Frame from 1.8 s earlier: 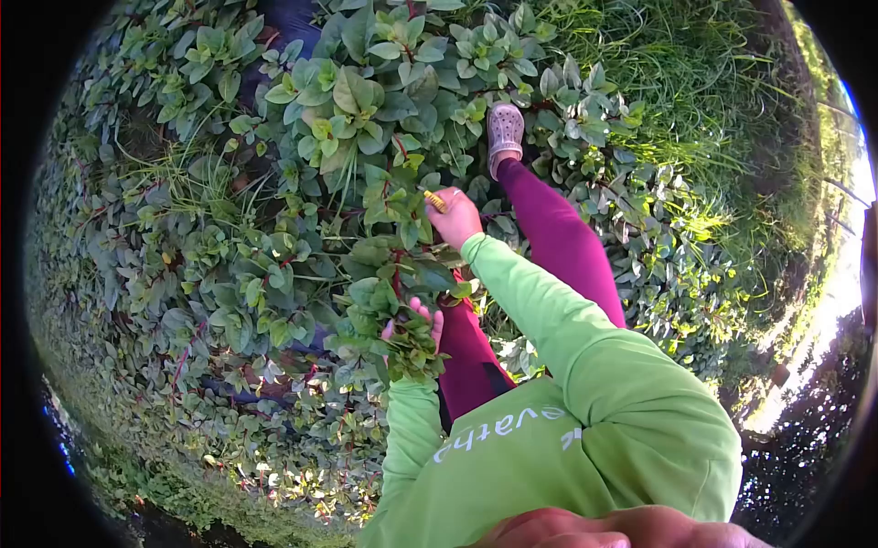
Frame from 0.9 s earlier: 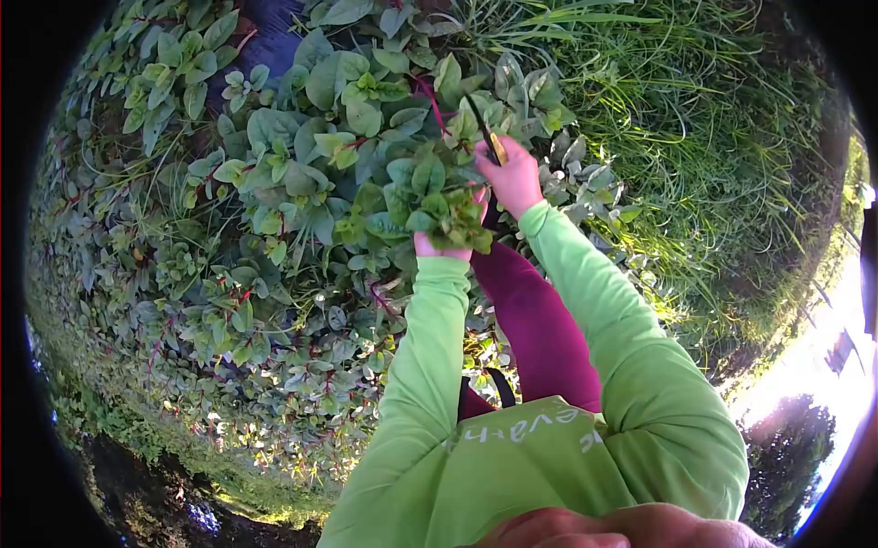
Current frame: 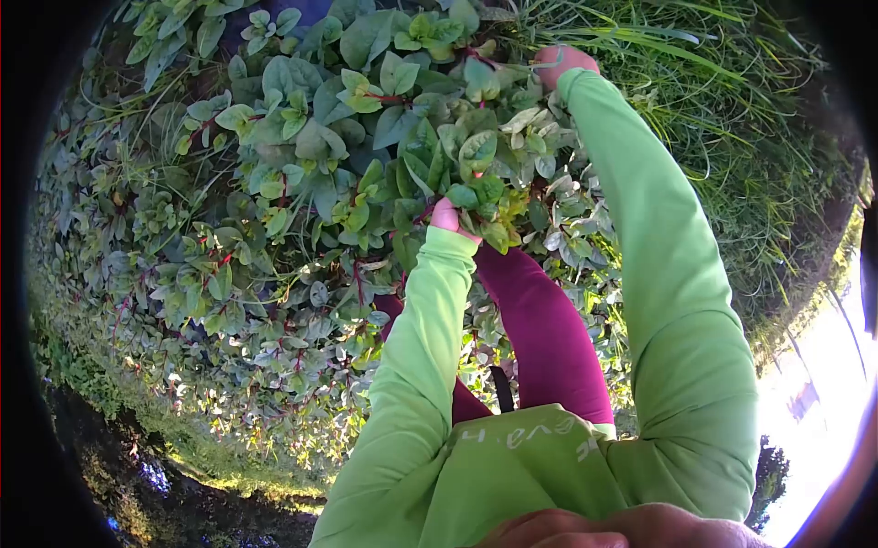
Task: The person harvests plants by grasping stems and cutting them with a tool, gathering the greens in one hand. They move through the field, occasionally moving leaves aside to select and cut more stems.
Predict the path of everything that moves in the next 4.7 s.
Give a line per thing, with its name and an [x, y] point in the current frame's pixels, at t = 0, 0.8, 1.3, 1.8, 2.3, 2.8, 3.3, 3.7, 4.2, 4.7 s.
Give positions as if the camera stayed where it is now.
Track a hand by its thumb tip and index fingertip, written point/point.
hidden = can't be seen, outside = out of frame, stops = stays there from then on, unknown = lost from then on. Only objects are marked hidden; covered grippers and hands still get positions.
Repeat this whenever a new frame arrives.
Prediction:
yellow-handled knife: [538, 64] [568, 174] [606, 68] outside [403, 209] [226, 219] [310, 297] [347, 319] [288, 321] [230, 321]
large bunch of leafy greens: [464, 185] [489, 139] [499, 157] [478, 179] [368, 369] [311, 367] [322, 354] [319, 332] [307, 348] [295, 405]
left hand: [462, 188]/[479, 174] [485, 141]/[519, 123] [505, 168]/[517, 150] [490, 190]/[504, 180] [363, 394]/[375, 382] [318, 383]/[316, 369] [329, 357]/[333, 348] [317, 334]/[329, 325] [307, 354]/[321, 337] [300, 420]/[302, 403]
right hand: [535, 61]/[539, 53] [553, 170]/[559, 152] [530, 26]/[526, 25] [577, 14]/[585, 10] [386, 229]/[388, 214] [230, 233]/[228, 225] [310, 312]/[311, 305] [341, 325]/[341, 309] [377, 285]/[380, 273] [233, 327]/[221, 314]

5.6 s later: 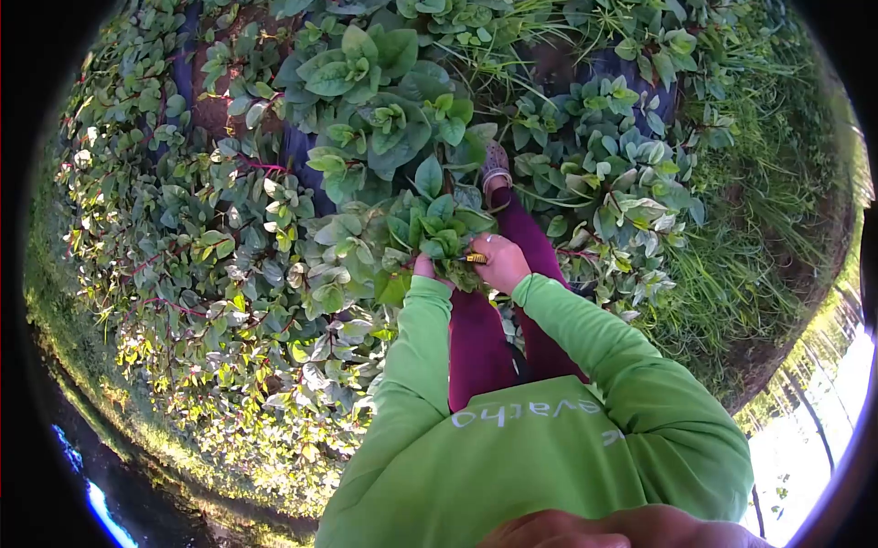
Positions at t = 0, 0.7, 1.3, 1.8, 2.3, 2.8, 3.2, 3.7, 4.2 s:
yellow-handled knife: [473, 258] [511, 160] [619, 174] [597, 192] [612, 135] [590, 174] [556, 145] [563, 187] [527, 151]
large bunch of leafy greens: [432, 236] [441, 236] [523, 216] [569, 153] [543, 140] [548, 138] [548, 183] [494, 184] [488, 194]
left hand: [431, 239]/[445, 231] [459, 255]/[465, 252] [530, 235]/[540, 228] [573, 169]/[579, 177] [542, 146]/[550, 161] [546, 150]/[553, 162] [559, 217]/[572, 218] [498, 215]/[507, 206] [488, 218]/[500, 211]
right hand: [476, 259]/[475, 249] [478, 158]/[479, 154] [613, 183]/[624, 181] [599, 201]/[598, 196] [612, 142]/[611, 138] [589, 180]/[590, 179] [561, 156]/[561, 161] [567, 193]/[569, 189] [533, 164]/[537, 161]

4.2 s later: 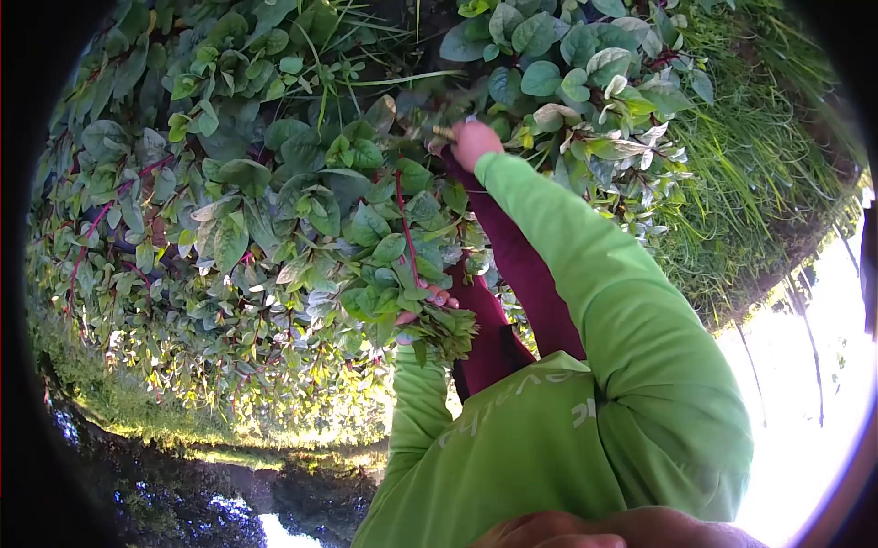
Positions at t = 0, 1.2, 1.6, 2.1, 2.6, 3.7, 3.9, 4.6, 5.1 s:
yellow-handled knife: [442, 132] [495, 61] [48, 231] [91, 309] [198, 291] hidden hidden outside hidden
large bunch of leafy greens: [401, 274] [236, 371] [261, 358] [301, 353] [234, 349] [221, 316] [214, 307] [169, 80] [136, 12]
left hand: [408, 307]/[420, 284] [299, 410]/[288, 385] [318, 412]/[301, 391] [343, 393]/[326, 373] [248, 362]/[230, 337] [264, 363]/[248, 336] [252, 348]/[237, 317] [192, 42]/[212, 19] unknown
right hand: [455, 145]/[459, 136] [484, 103]/[482, 81] [67, 257]/[69, 233] [101, 325]/[105, 304] [210, 293]/[203, 292] unknown

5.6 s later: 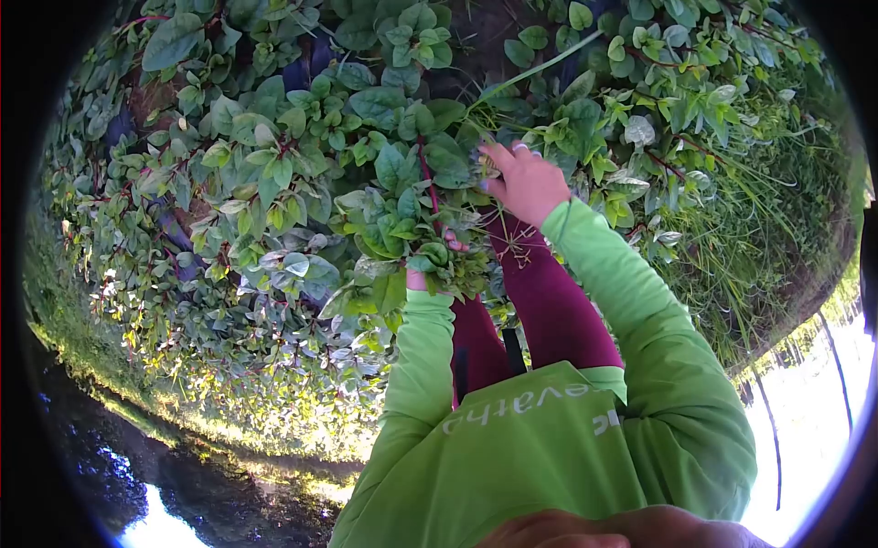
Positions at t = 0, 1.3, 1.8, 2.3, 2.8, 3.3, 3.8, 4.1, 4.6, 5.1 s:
yellow-handled knife: [483, 164] [701, 174] [658, 63] [589, 97] [690, 140] [730, 164] [688, 190] [708, 190] [695, 200] hidden
large bunch of leafy greens: [412, 233] [531, 129] [531, 65] [554, 14] outside [574, 33] [654, 137] [660, 156] [657, 118] outside
left hand: [423, 246]/[439, 230] [488, 154]/[539, 152] [511, 55]/[544, 72] [543, 19]/[546, 46] outside [556, 20]/[557, 54] [654, 139]/[647, 161] [666, 158]/[650, 168] [662, 118]/[645, 133] outside
right hand: [491, 186]/[486, 159] [699, 173]/[702, 169] [657, 80]/[661, 75] [585, 97]/[594, 81] [545, 107]/[538, 93] [727, 162]/[729, 167] [687, 194]/[693, 193] [701, 198]/[706, 199] [691, 206]/[691, 205] unknown

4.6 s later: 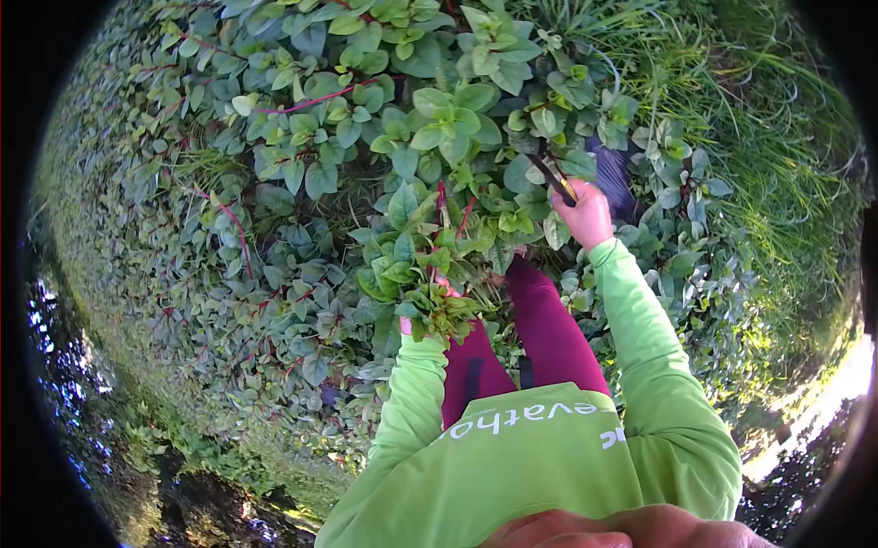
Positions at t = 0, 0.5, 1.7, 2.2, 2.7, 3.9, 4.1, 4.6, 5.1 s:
yellow-handled knife: [554, 179] [243, 101] [348, 186] [412, 130] hidden [193, 190] [188, 210] [215, 292] [238, 261]
large bunch of leafy greens: [418, 267] [311, 287] [315, 244] [308, 235] [277, 263] hidden hidden hidden hidden
small bunch of red-stemmed shoots: hidden hidden hidden hidden hidden [214, 240] [221, 256] [281, 293] [282, 307]
left hand: [406, 289]/[434, 272] [310, 312]/[325, 294] [322, 246]/[340, 235] [309, 250]/[322, 243] [284, 286]/[295, 274] [230, 269]/[241, 258] [246, 279]/[259, 267] [262, 303]/[272, 292] [263, 323]/[267, 313]
right hand: [553, 197]/[558, 187] [242, 123]/[257, 101] [354, 206]/[353, 185] [416, 131]/[414, 119] [522, 106]/[520, 96] [195, 205]/[199, 192] [192, 223]/[195, 215] [217, 299]/[217, 293] [246, 287]/[251, 283]

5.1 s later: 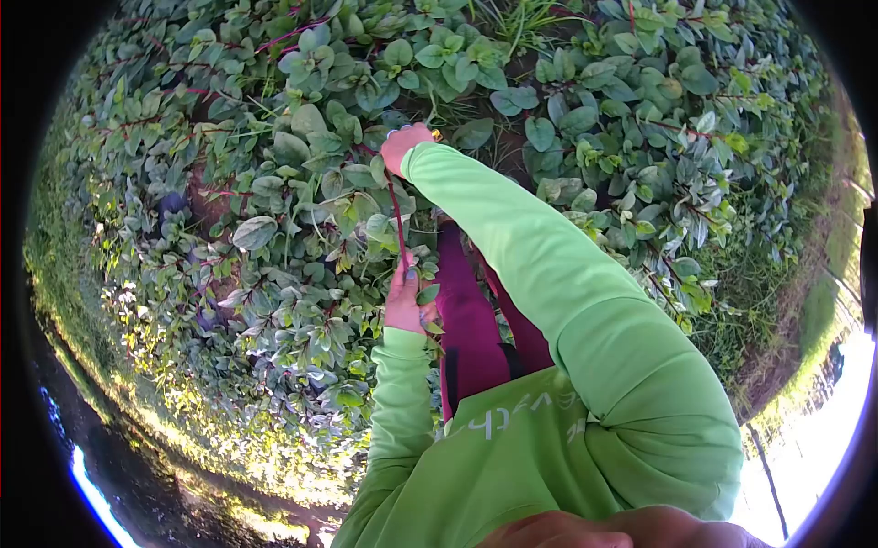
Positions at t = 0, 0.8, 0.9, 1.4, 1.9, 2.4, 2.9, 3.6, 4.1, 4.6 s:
yellow-handled knife: [434, 134] [697, 323] [691, 319] [613, 325] [610, 320] [608, 315] [685, 273] [640, 284] [642, 284] [665, 293]
small bunch of red-stemmed shoots: [403, 247] [529, 249] [544, 257] [594, 269] [592, 285] [614, 260] [634, 236] [625, 244] [649, 243] [678, 287]
left hand: [412, 272]/[410, 252] [552, 286]/[552, 279] [575, 282]/[572, 282] [603, 280]/[598, 285] [606, 301]/[601, 303] [625, 267]/[617, 283] [642, 244]/[636, 253] [638, 250]/[633, 253] [663, 247]/[657, 256] [694, 290]/[693, 300]
right hand: [396, 157]/[395, 153] [687, 321]/[702, 327] [678, 316]/[683, 318] [613, 324]/[616, 322] [613, 283]/[612, 279] [605, 315]/[608, 310] [678, 278]/[684, 278] [650, 263]/[645, 260] [641, 291]/[642, 284] [730, 289]/[732, 289]

